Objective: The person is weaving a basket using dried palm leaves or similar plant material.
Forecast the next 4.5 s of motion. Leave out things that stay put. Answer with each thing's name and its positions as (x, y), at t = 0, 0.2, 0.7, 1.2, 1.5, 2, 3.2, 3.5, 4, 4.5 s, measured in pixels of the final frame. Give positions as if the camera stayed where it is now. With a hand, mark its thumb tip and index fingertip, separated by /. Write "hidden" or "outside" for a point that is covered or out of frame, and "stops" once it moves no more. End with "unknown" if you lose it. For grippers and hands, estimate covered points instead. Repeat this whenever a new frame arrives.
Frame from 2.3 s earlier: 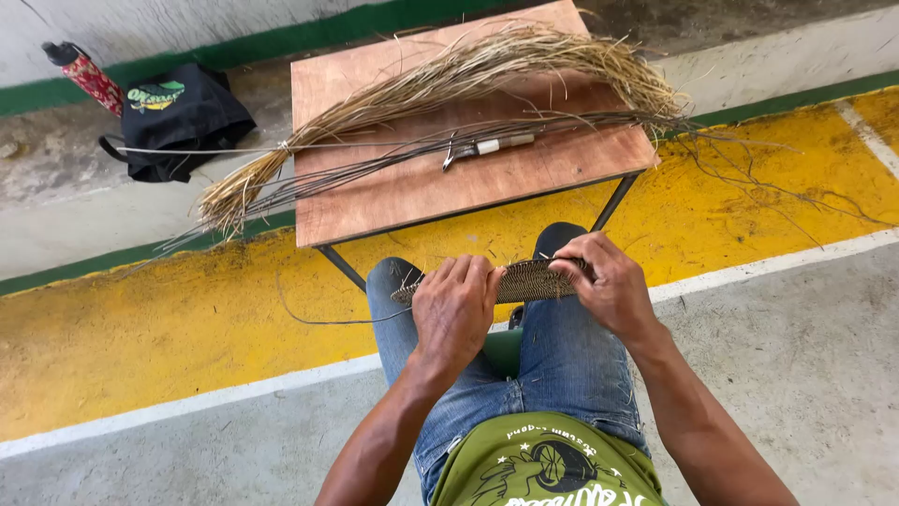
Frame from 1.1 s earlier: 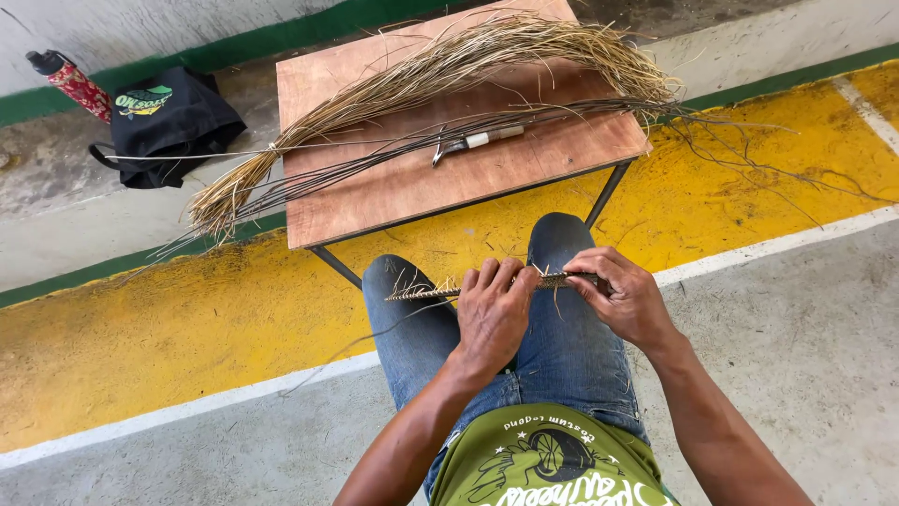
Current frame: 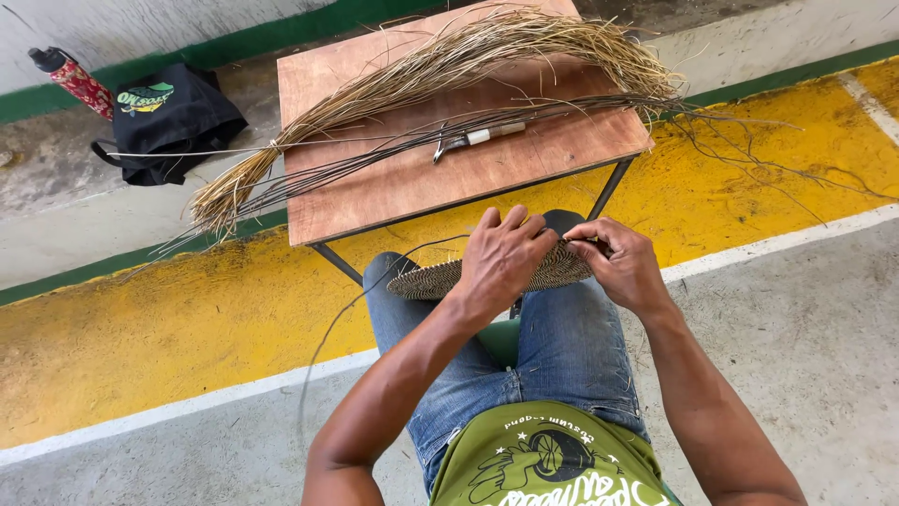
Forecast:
right hand: (570, 247)/(568, 236) (566, 242)/(567, 231) (557, 232)/(562, 222) (551, 210)/(553, 199) (550, 207)/(545, 195) (554, 219)/(549, 214) (552, 237)/(556, 226) (549, 236)/(554, 204) (561, 221)/(557, 205) (561, 217)/(553, 216)

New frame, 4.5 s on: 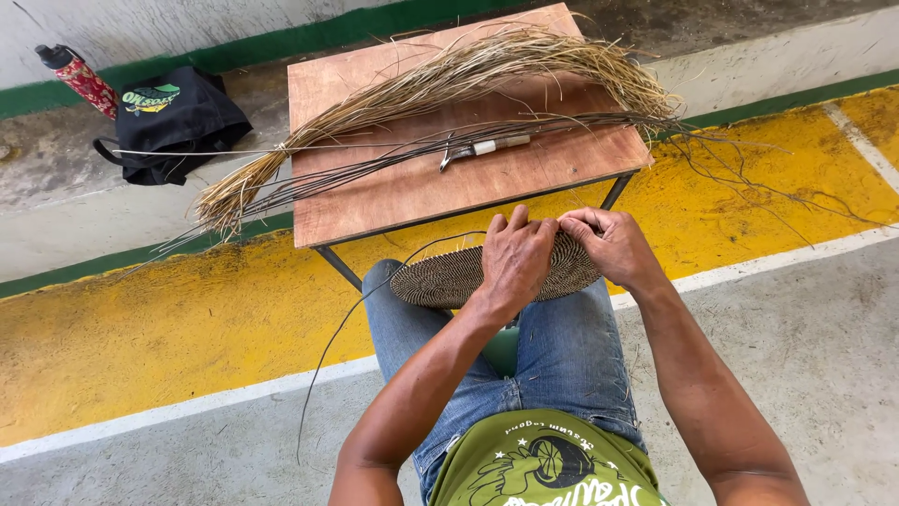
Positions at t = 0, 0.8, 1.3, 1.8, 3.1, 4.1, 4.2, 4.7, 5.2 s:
right hand: (566, 224)/(558, 222) (560, 243)/(564, 236) (557, 241)/(558, 228) (558, 219)/(562, 215) (559, 230)/(553, 215) (556, 232)/(547, 231) (554, 233)/(550, 234) stops

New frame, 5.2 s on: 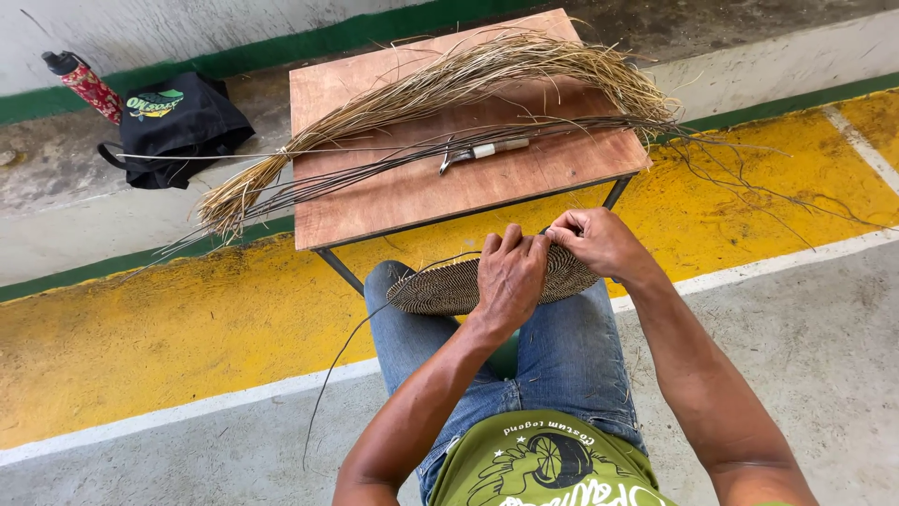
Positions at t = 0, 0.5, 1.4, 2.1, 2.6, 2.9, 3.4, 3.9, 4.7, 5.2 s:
blue-handled awl: hidden hidden hidden hidden hidden hidden hidden (581, 360) (546, 300) (544, 291)
left hand: (545, 253)/(543, 241) (532, 247)/(536, 235) (534, 244)/(534, 234) (546, 237)/(536, 233) (524, 244)/(539, 214) (534, 240)/(520, 229) (541, 245)/(534, 239) (532, 232)/(531, 225) (538, 238)/(539, 228) (536, 241)/(540, 230)
right hand: (550, 232)/(550, 238) (550, 248)/(553, 233) (551, 242)/(555, 232) (556, 229)/(553, 221) (548, 241)/(550, 229) (550, 239)/(551, 233) (545, 231)/(548, 232) (551, 314)/(557, 305) (544, 266)/(534, 264) (547, 258)/(535, 260)

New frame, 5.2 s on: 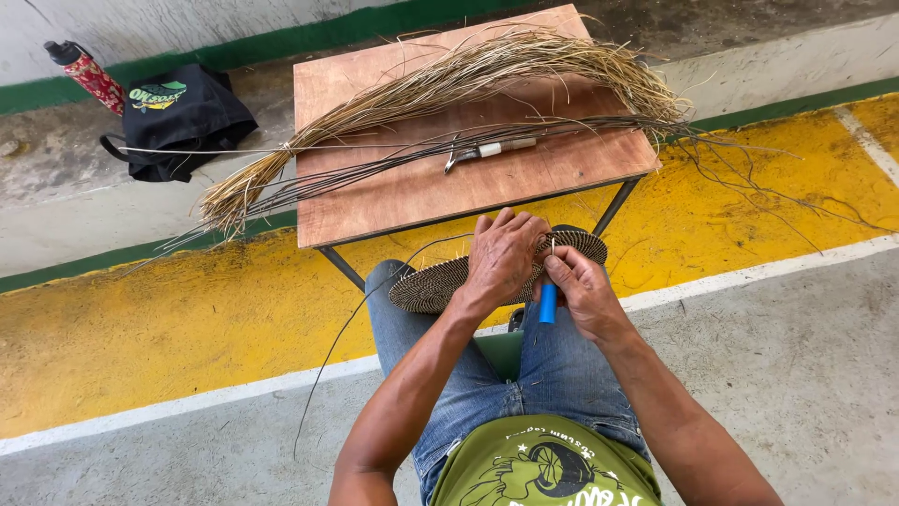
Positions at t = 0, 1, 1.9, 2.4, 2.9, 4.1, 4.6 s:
oval woven basket base: (497, 271) (494, 271) (490, 295) (485, 273) stops
blue-handled awl: (548, 292) hidden hidden hidden hidden hidden (679, 276)
single pale fiber strand: hidden hidden (548, 65) (584, 234) (570, 272) (615, 241) (619, 214)
right hand: (552, 259)/(540, 261) (543, 72)/(545, 77) (531, 5)/(536, 15) (588, 219)/(579, 217) (551, 254)/(540, 247) (644, 258)/(646, 251) (667, 220)/(658, 223)

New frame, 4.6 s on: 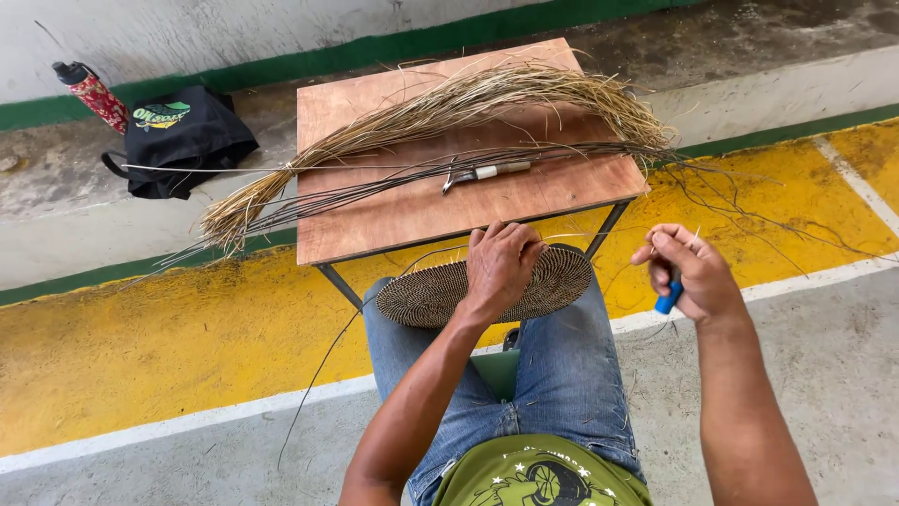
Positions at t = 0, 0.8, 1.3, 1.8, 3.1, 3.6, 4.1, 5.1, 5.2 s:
blue-handled awl: (670, 291) hidden hidden hidden (611, 299) hidden hidden hidden hidden
single pale fiber strand: (611, 232) (595, 251) (645, 254) (642, 236) (634, 222) (645, 209) (586, 213) (559, 198) (565, 207)
left hand: (547, 246)/(535, 245) (540, 258)/(538, 252) (542, 269)/(540, 261) (541, 270)/(542, 261) (543, 274)/(543, 264) (540, 262)/(536, 255) stops
right hand: (657, 238)/(649, 240) (580, 239)/(576, 242) (561, 249)/(557, 250) (559, 251)/(557, 254) (558, 258)/(554, 264) (567, 256)/(569, 246) (565, 260)/(551, 248) (547, 253)/(549, 246) (547, 251)/(551, 246)

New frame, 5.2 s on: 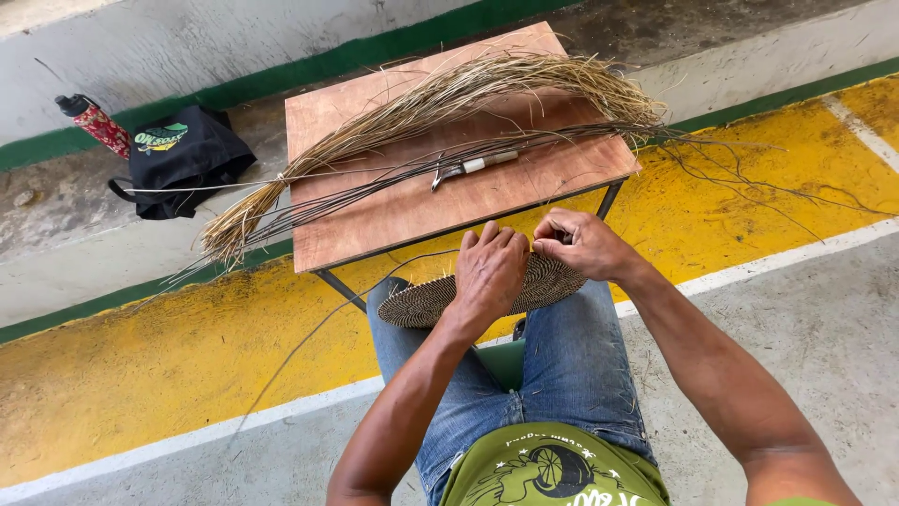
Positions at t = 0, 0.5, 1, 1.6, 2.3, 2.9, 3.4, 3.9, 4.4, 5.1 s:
blue-handled awl: hidden hidden hidden hidden (720, 324) (775, 322) (787, 326) (807, 333) hidden hidden
single pale fiber strand: (551, 201) (539, 220) (538, 255) (540, 260) (639, 303) (661, 355) (659, 321) (656, 286) (654, 252) (640, 260)
left hand: (528, 255)/(520, 250) (528, 252)/(532, 239) (524, 261)/(534, 243) (524, 260)/(528, 247) (522, 258)/(524, 246) (523, 263)/(526, 244) (524, 263)/(529, 247) (523, 267)/(531, 248) (519, 275)/(528, 251) (520, 277)/(524, 256)
right hand: (536, 247)/(540, 242) (543, 233)/(543, 226) (542, 257)/(542, 250) (545, 264)/(539, 257) (801, 335)/(792, 328) (898, 325)/(874, 352) unknown

